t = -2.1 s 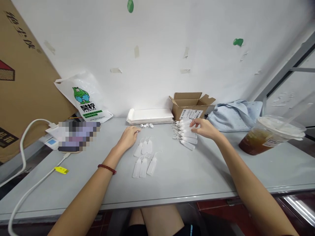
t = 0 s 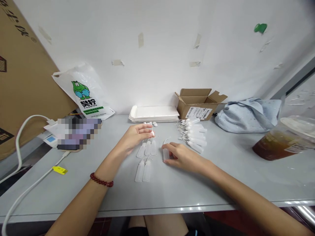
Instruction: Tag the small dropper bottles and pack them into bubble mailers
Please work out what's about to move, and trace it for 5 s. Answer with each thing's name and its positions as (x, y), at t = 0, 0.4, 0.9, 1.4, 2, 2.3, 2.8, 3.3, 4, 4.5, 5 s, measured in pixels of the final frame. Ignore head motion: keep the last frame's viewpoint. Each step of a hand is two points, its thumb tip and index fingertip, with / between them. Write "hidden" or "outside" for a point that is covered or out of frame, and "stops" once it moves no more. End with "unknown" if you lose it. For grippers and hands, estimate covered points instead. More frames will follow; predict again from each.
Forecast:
small translucent dropper bottle: (166, 153) (161, 147) (164, 140) (164, 137) (167, 137) (168, 139) (168, 139) (171, 137) (171, 136) (172, 136) (174, 134)
small white bottle cap: (153, 134) (158, 134) (159, 133) (159, 131) (161, 131) (161, 133) (163, 138) (164, 136) (166, 136) stops
left hand: (153, 133)/(153, 126) (157, 134)/(160, 131) (158, 131)/(159, 129) (159, 129)/(158, 127) (162, 130)/(161, 127) (163, 131)/(161, 129) (165, 135)/(165, 141) (169, 139)/(166, 138) (168, 140)/(169, 136) (167, 140)/(167, 141) (166, 134)/(166, 142)
right hand: (166, 159)/(162, 151) (164, 154)/(157, 148) (167, 146)/(160, 143) (168, 142)/(169, 143) (171, 135)/(177, 141) (172, 133)/(174, 140) (175, 137)/(175, 137) (177, 130)/(177, 136) (177, 128)/(179, 134) (178, 130)/(178, 134) (177, 132)/(174, 131)

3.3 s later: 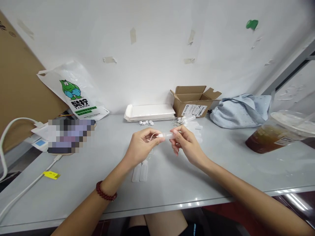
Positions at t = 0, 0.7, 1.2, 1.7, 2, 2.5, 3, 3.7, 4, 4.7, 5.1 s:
small translucent dropper bottle: (167, 136) (167, 135) (169, 135) (173, 133) (170, 138) (170, 138) (170, 137) (194, 117) (191, 120) stops
small white bottle cap: (160, 136) (162, 135) (163, 136) (164, 135) (163, 139) (164, 139) (163, 139) (185, 119) (185, 120) stops
left hand: (166, 138)/(163, 137) (164, 139)/(165, 135) (164, 139)/(163, 140) (162, 133)/(162, 141) (166, 136)/(163, 148) (168, 142)/(162, 148) (162, 140)/(156, 144) (139, 127)/(144, 123) (139, 127)/(143, 124) (137, 127)/(142, 125) (139, 130)/(142, 128)
right hand: (173, 129)/(174, 134) (173, 127)/(175, 133) (174, 128)/(174, 133) (173, 131)/(170, 129) (171, 132)/(169, 133) (174, 131)/(171, 136) (171, 126)/(178, 138) (196, 115)/(195, 113) (194, 117)/(193, 117) (193, 119)/(189, 117) (155, 159)/(150, 149)

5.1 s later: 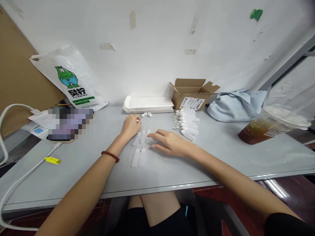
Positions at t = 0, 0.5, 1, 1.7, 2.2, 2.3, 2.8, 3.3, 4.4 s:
small translucent dropper bottle: (149, 136) (157, 135) (160, 130) (160, 131) (163, 129) stops
small white bottle cap: (139, 119) (143, 121) (155, 122) (156, 120) (157, 119) (157, 118) (158, 122) (158, 120) (161, 120)
left hand: (138, 121)/(141, 120) (144, 123)/(144, 120) (156, 121)/(156, 121) (160, 122)/(161, 121) (159, 120)/(163, 122) (158, 119)/(162, 121) (159, 122)/(165, 122) (158, 122)/(161, 122) (159, 121)/(160, 119)
right hand: (154, 147)/(148, 139) (153, 141)/(152, 139) (159, 138)/(156, 137) (162, 137)/(165, 132) (165, 131)/(168, 130) (165, 131)/(170, 131) (166, 133)/(167, 133) (163, 132)/(168, 133) (165, 129)/(170, 130)

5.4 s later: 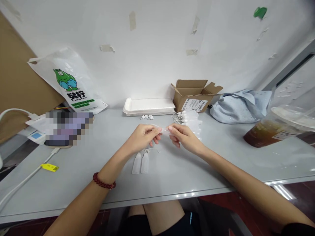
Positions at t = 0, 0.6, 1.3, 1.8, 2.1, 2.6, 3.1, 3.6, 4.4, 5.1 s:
small translucent dropper bottle: (165, 132) (167, 130) (169, 130) (170, 131) (189, 126) (191, 126) (193, 131) stops
small translucent dropper bottle: (145, 164) (145, 164) (145, 164) (145, 164) (145, 164) (145, 164) (145, 164) (145, 163) (162, 141) (163, 138)
small white bottle cap: (160, 130) (161, 130) (164, 131) (164, 131) (183, 126) (185, 126) (186, 129) hidden hidden hidden
thin white string: (154, 149) (154, 149) (154, 149) (154, 149) (154, 148) (156, 148) (157, 142) (157, 133) (156, 130) (159, 129)
left hand: (165, 128)/(162, 139) (164, 127)/(164, 137) (167, 129)/(164, 141) (163, 133)/(164, 139) (145, 146)/(149, 148) (148, 148)/(149, 152) (152, 137)/(153, 140) (151, 129)/(153, 132) (156, 133)/(159, 134) (160, 131)/(160, 130)
right hand: (168, 127)/(168, 135) (169, 128)/(168, 130) (171, 126)/(171, 130) (170, 126)/(181, 136) (189, 123)/(194, 129) (194, 130)/(194, 129) (197, 133)/(204, 133) (148, 180)/(145, 167) (162, 147)/(157, 147) (163, 142)/(163, 130)

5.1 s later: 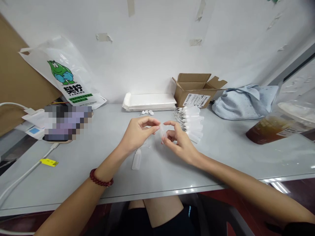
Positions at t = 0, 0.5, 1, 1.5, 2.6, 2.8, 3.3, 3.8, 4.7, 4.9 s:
small translucent dropper bottle: (163, 134) (160, 132) (161, 134) (163, 129) (166, 123) (165, 123) (165, 122) (164, 125) (167, 128) (168, 128)
small white bottle cap: (143, 113) (143, 113) (143, 113) hidden (142, 114) (145, 112) (155, 117) (157, 122) (161, 124) (162, 125)
thin white string: (159, 124) (158, 120) (157, 119) (159, 113) (158, 111) (158, 111) (157, 112) hidden hidden hidden
left hand: (160, 127)/(160, 125) (150, 118)/(153, 117) (161, 126)/(156, 133) (145, 110)/(147, 116) (136, 118)/(144, 117) (137, 120)/(147, 115) (156, 117)/(156, 117) (160, 121)/(158, 120) (163, 123)/(161, 125) (164, 123)/(161, 125)
right hand: (163, 138)/(163, 126) (162, 138)/(160, 128) (162, 138)/(159, 128) (165, 132)/(161, 123) (166, 125)/(165, 121) (166, 124)/(164, 121) (169, 124)/(165, 121) stops

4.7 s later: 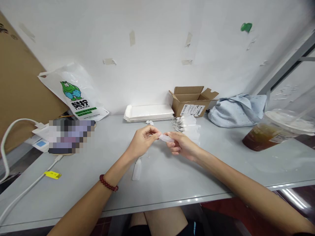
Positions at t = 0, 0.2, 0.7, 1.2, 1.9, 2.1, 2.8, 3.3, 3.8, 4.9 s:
left hand: (162, 134)/(160, 136) (163, 134)/(160, 136) (161, 130)/(158, 124) (161, 134)/(158, 128) (159, 132)/(156, 128) (160, 134)/(156, 130) (162, 131)/(161, 137) (163, 134)/(161, 145) (162, 136)/(162, 141) (164, 137)/(161, 150)
right hand: (167, 133)/(166, 138) (166, 133)/(166, 137) (168, 130)/(166, 136) (166, 134)/(167, 137) (165, 134)/(165, 136) (166, 131)/(172, 141) (171, 127)/(171, 135) (169, 128)/(175, 139) (170, 128)/(172, 137) (171, 132)/(168, 135)

